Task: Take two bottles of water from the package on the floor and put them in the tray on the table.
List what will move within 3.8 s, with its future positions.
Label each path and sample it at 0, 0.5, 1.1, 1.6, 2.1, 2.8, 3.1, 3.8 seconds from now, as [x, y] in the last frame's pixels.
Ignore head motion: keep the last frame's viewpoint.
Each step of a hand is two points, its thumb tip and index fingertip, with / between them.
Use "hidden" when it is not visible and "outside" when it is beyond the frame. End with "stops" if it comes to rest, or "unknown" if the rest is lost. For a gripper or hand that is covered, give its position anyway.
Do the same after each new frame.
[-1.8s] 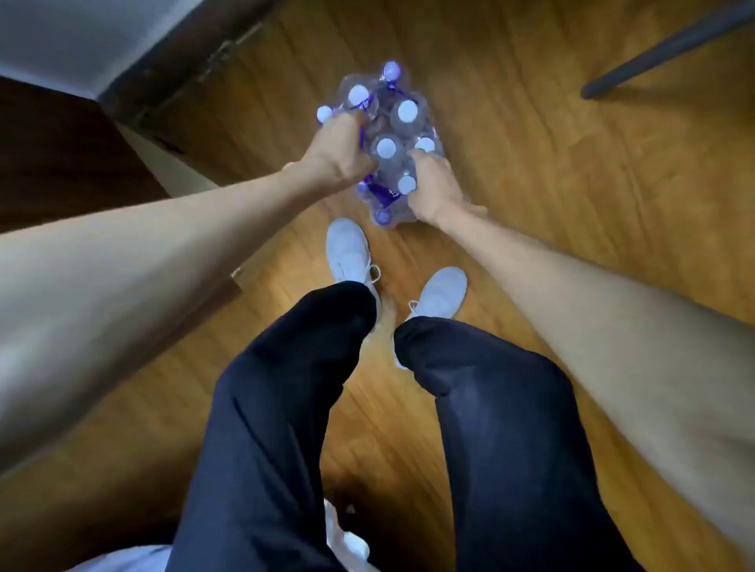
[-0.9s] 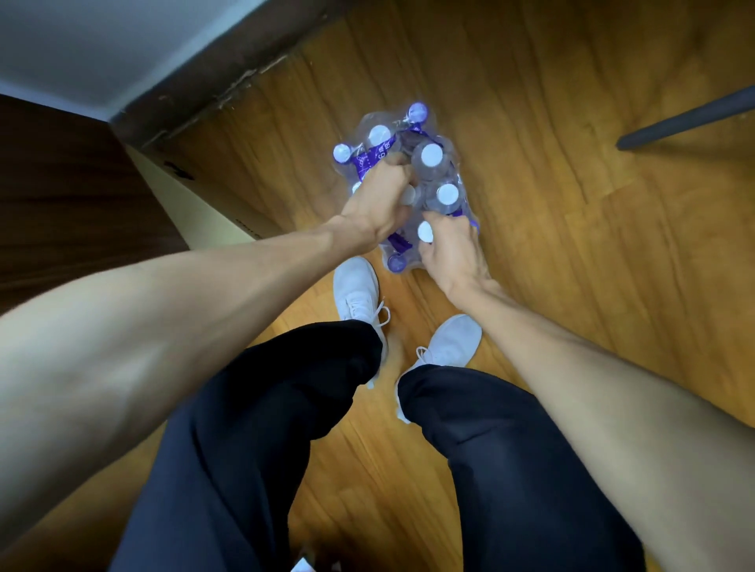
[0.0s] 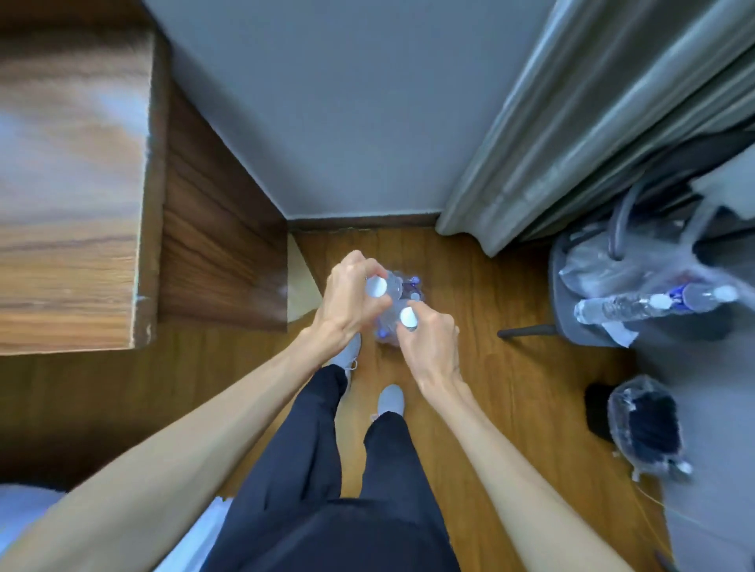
clear water bottle with white cap and blue label: [381, 289] [207, 379] outside outside outside outside outside outside
clear water bottle with white cap and blue label: [405, 320] [271, 370] outside outside outside outside outside outside
left hand: [386, 294]/[383, 283] [220, 381]/[210, 362] outside outside outside outside outside outside
right hand: [405, 319]/[402, 313] [276, 360]/[281, 361] outside outside outside outside outside outside

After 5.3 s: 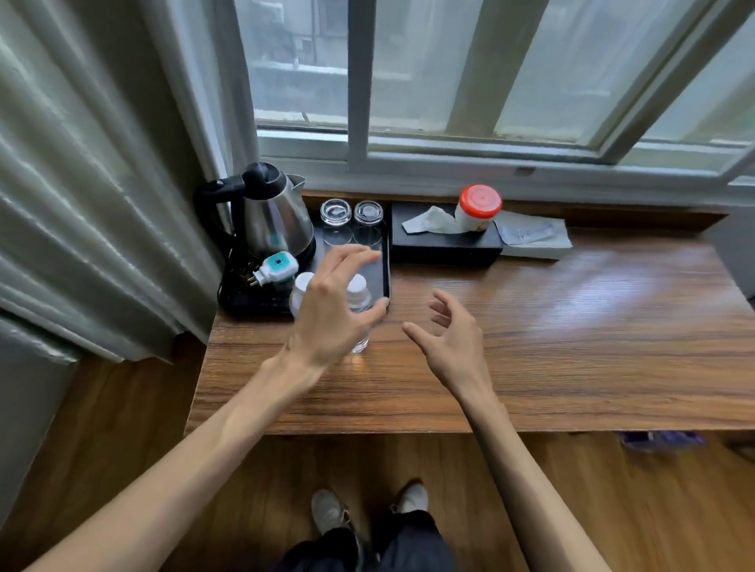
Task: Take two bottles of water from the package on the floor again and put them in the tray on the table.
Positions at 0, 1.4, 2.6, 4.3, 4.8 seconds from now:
clear water bottle with white cap and blue label: hidden hidden outside [678, 406] [677, 408]
left hand: [383, 299]/[377, 255] outside outside [683, 412]/[679, 405] [679, 413]/[677, 408]
right hand: [401, 323]/[436, 287] outside outside [688, 427]/[680, 417] [680, 423]/[679, 422]

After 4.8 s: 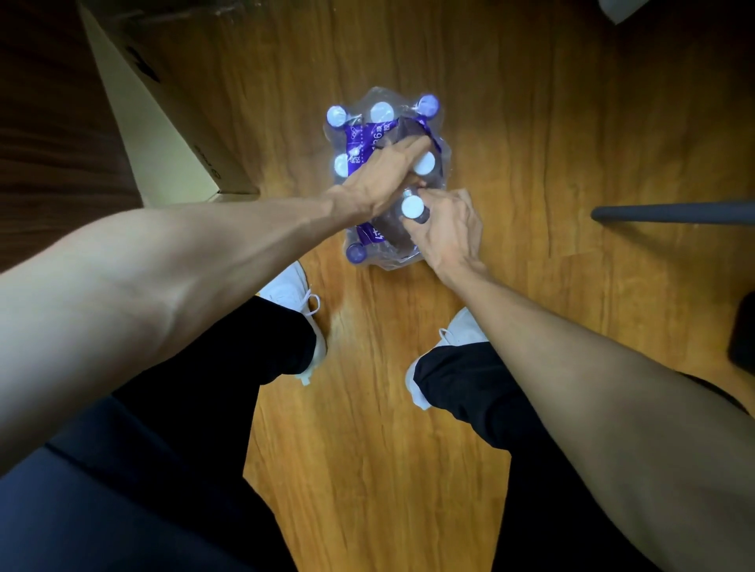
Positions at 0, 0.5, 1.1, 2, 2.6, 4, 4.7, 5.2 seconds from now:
clear water bottle with white cap and blue label: [423, 164] [402, 140] hidden hidden hidden hidden hidden hidden
clear water bottle with white cap and blue label: [414, 209] [397, 208] hidden hidden hidden hidden hidden hidden
left hand: [414, 181]/[418, 165] [406, 152]/[401, 133] unknown
right hand: [405, 212]/[414, 204] [379, 215]/[394, 188] unknown

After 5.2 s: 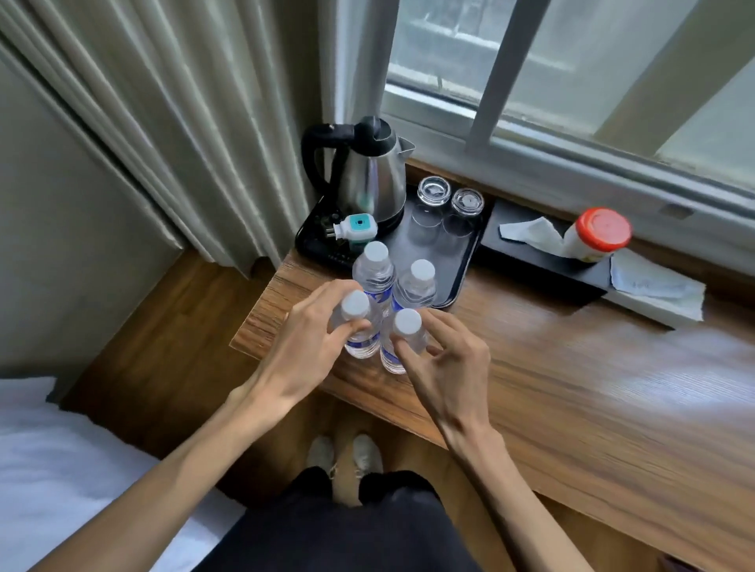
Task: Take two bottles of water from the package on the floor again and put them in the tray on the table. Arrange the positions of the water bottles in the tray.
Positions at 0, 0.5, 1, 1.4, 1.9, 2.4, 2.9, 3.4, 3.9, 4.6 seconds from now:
clear water bottle with white cap and blue label: [359, 324] [349, 320] [353, 319] [351, 317] [356, 317] [344, 318] [306, 245] [378, 189] [424, 195] [428, 195]
clear water bottle with white cap and blue label: [402, 340] [392, 336] [396, 338] [395, 336] [400, 337] [401, 348] [471, 332] [480, 250] [463, 208] [462, 212]
left hand: [370, 322]/[367, 289] [359, 321]/[363, 288] [368, 319]/[369, 280] [360, 328]/[360, 282] [371, 354]/[356, 296] [360, 347]/[343, 300] [328, 274]/[308, 226] [391, 217]/[377, 175] [436, 215]/[424, 183] [437, 219]/[426, 188]
right hand: [396, 333]/[404, 312] [390, 323]/[403, 304] [392, 324]/[414, 312] [377, 333]/[410, 310] [365, 351]/[419, 325] [369, 357]/[413, 339] [431, 338]/[481, 324] [451, 258]/[491, 241] [440, 213]/[473, 198] [439, 216]/[473, 198]

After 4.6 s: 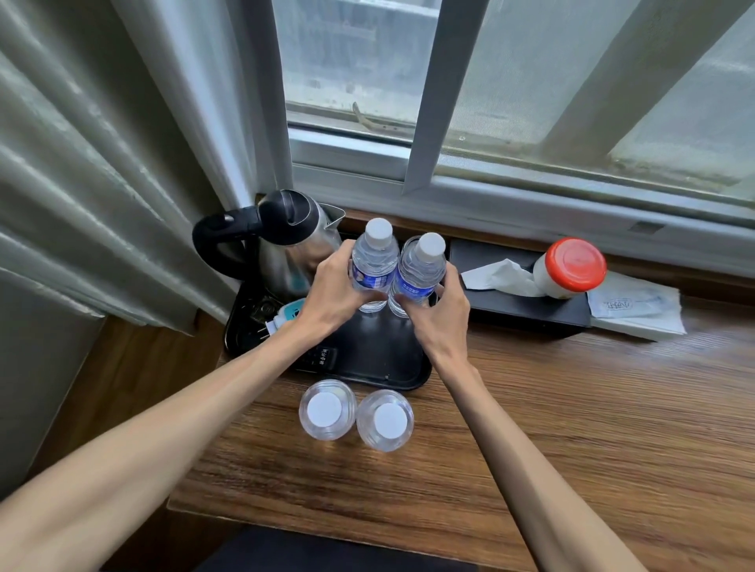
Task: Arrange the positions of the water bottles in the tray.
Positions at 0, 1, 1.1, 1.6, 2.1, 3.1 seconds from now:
clear water bottle with white cap and blue label: [327, 409] [327, 409] [327, 409] [326, 418] [326, 430] [367, 307]
clear water bottle with white cap and blue label: [385, 420] [385, 420] [385, 420] [381, 429] [388, 437] [416, 319]
left hand: [391, 297]/[369, 257] [284, 370]/[302, 317] [285, 407]/[305, 342] [353, 445]/[336, 385] [359, 450]/[335, 392] [391, 329]/[355, 287]
right hand: [392, 292]/[427, 261] [432, 379]/[431, 323] [428, 408]/[420, 341] [355, 450]/[380, 394] [356, 449]/[394, 394] [382, 332]/[421, 302]

